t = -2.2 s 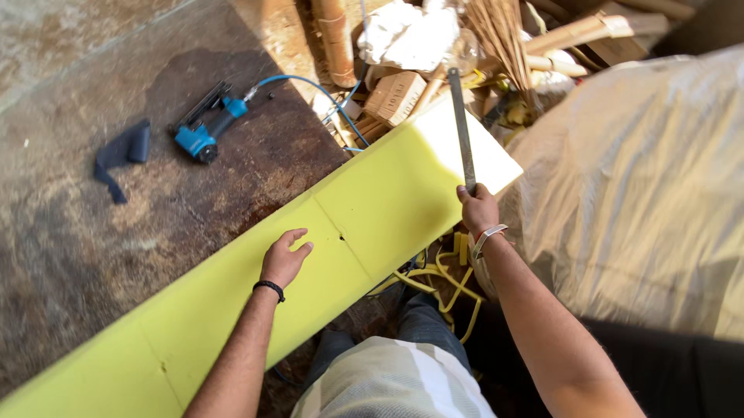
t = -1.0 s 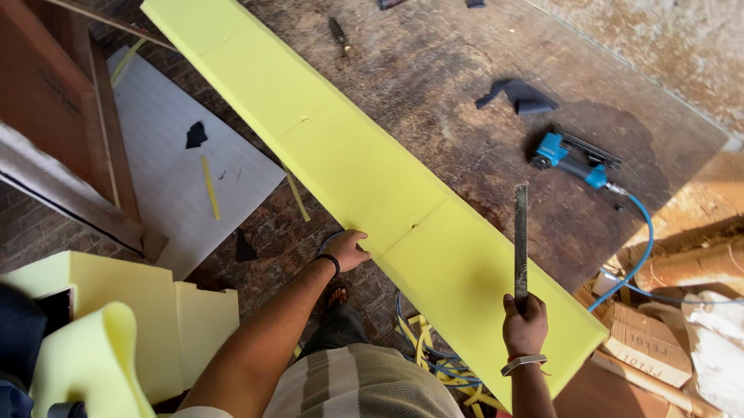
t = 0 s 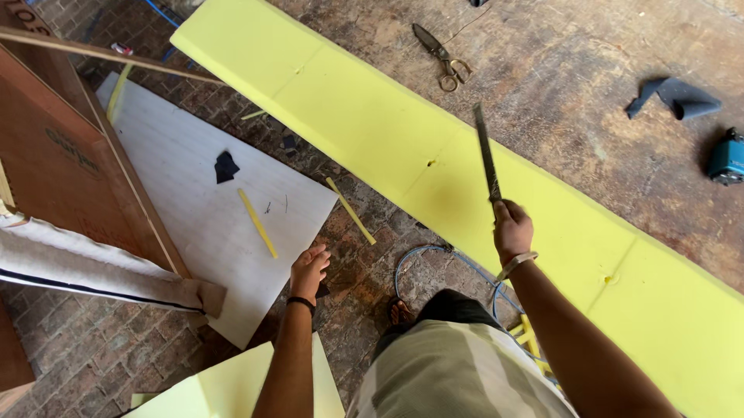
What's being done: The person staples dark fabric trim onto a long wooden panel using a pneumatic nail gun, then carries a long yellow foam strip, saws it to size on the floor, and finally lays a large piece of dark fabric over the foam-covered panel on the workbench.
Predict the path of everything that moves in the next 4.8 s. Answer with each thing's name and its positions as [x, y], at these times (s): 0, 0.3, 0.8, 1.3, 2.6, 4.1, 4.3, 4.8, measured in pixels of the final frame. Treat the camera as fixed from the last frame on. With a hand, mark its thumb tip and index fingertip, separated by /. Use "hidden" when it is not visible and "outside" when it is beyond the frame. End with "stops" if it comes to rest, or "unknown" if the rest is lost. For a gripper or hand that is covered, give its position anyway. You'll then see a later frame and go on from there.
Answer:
flat metal saw blade: [487, 160] [413, 209] [370, 167] [321, 116] [430, 237] [520, 388] outside outside
left hand: [326, 250]/[324, 244] [311, 245]/[312, 240] [305, 172]/[308, 168] [283, 127]/[288, 125] [354, 158]/[354, 157] [465, 299]/[466, 295] [502, 321]/[510, 321] [565, 291]/[559, 286]
right hand: [499, 206]/[492, 202] [459, 238]/[443, 223] [421, 176]/[406, 164] [366, 135]/[351, 123] [389, 262]/[406, 262] [445, 375]/[463, 388] [478, 407]/outside outside

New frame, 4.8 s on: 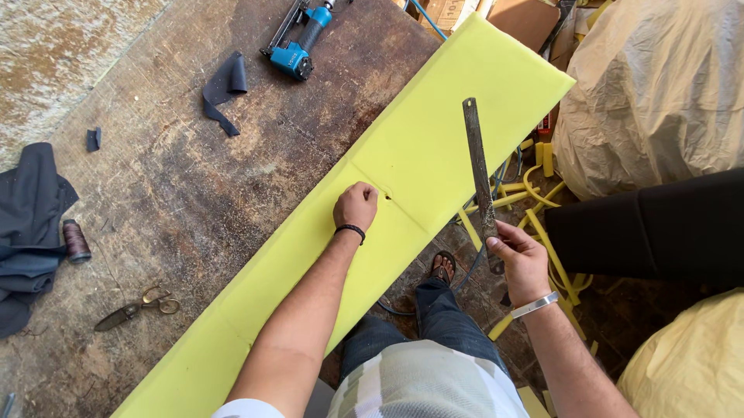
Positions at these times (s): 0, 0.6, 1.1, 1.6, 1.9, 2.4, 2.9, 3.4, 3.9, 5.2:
flat metal saw blade: [481, 183] [497, 178] [471, 150] [279, 196] [149, 192] stops
brass-handled scissors: [136, 308] [136, 308] [136, 308] [136, 308] [136, 308] [136, 308] [136, 308] [136, 308] [169, 284] [110, 243]
long dark gray fabric piece: [17, 284] [17, 284] [17, 284] [17, 284] [17, 284] [17, 284] [17, 284] [17, 284] [17, 284] outside
left hand: [376, 190]/[372, 193] [411, 171]/[408, 174] [437, 223]/[424, 230] [252, 303]/[245, 302] [237, 334]/[201, 341] [245, 326]/[204, 331] [233, 336]/[198, 334] [167, 333]/[140, 328] [185, 280]/[180, 267] outside
right hand: [489, 242]/[492, 223] [507, 232]/[510, 213] [482, 206]/[480, 189] [291, 214]/[283, 208] [242, 248]/[244, 238] [296, 291]/[277, 251] [291, 290]/[268, 250] [214, 295]/[229, 291] [221, 303]/[240, 323] [230, 276]/[247, 288]

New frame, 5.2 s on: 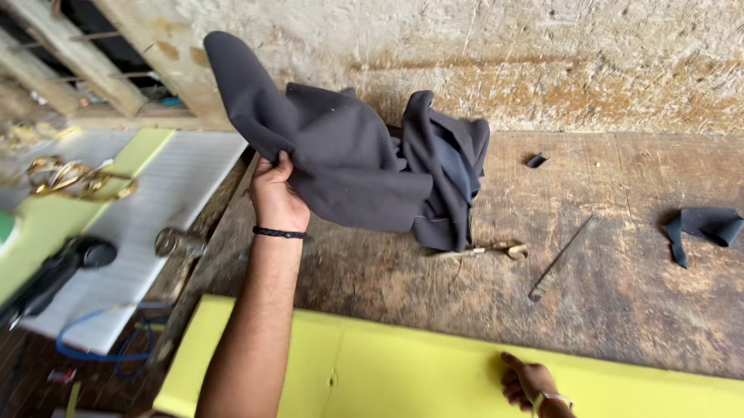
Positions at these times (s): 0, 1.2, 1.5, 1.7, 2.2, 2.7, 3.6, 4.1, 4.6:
long dark gray fabric piece: [331, 151] [365, 279] [377, 264] [388, 268] [369, 274] [520, 397] outside outside outside
crumpled dark gray fabric piece: [448, 163] [450, 178] [466, 184] [482, 180] [508, 153] [511, 181] stops
left hand: [281, 147]/[279, 129] [375, 307]/[339, 279] [415, 268]/[373, 252] [394, 263]/[389, 265] [375, 260]/[380, 256] [547, 350]/[535, 328] [535, 388]/[525, 364] outside [481, 370]/[477, 331]
right hand: [503, 354]/[507, 380] [426, 234]/[443, 197] [443, 216]/[446, 209] [489, 165]/[488, 151] [462, 195]/[460, 194] outside/[547, 385] outside outside outside

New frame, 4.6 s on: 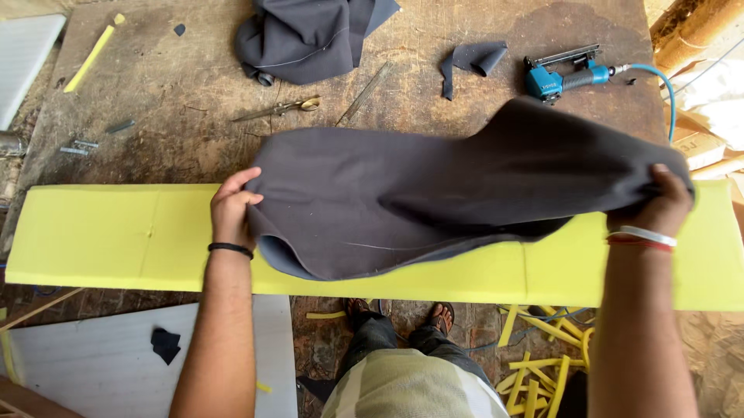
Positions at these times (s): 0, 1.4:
long dark gray fabric piece: [448, 186] [478, 262]
left hand: [259, 200]/[257, 171] [238, 250]/[231, 238]
right hand: [656, 170]/[648, 156] [630, 292]/[626, 294]

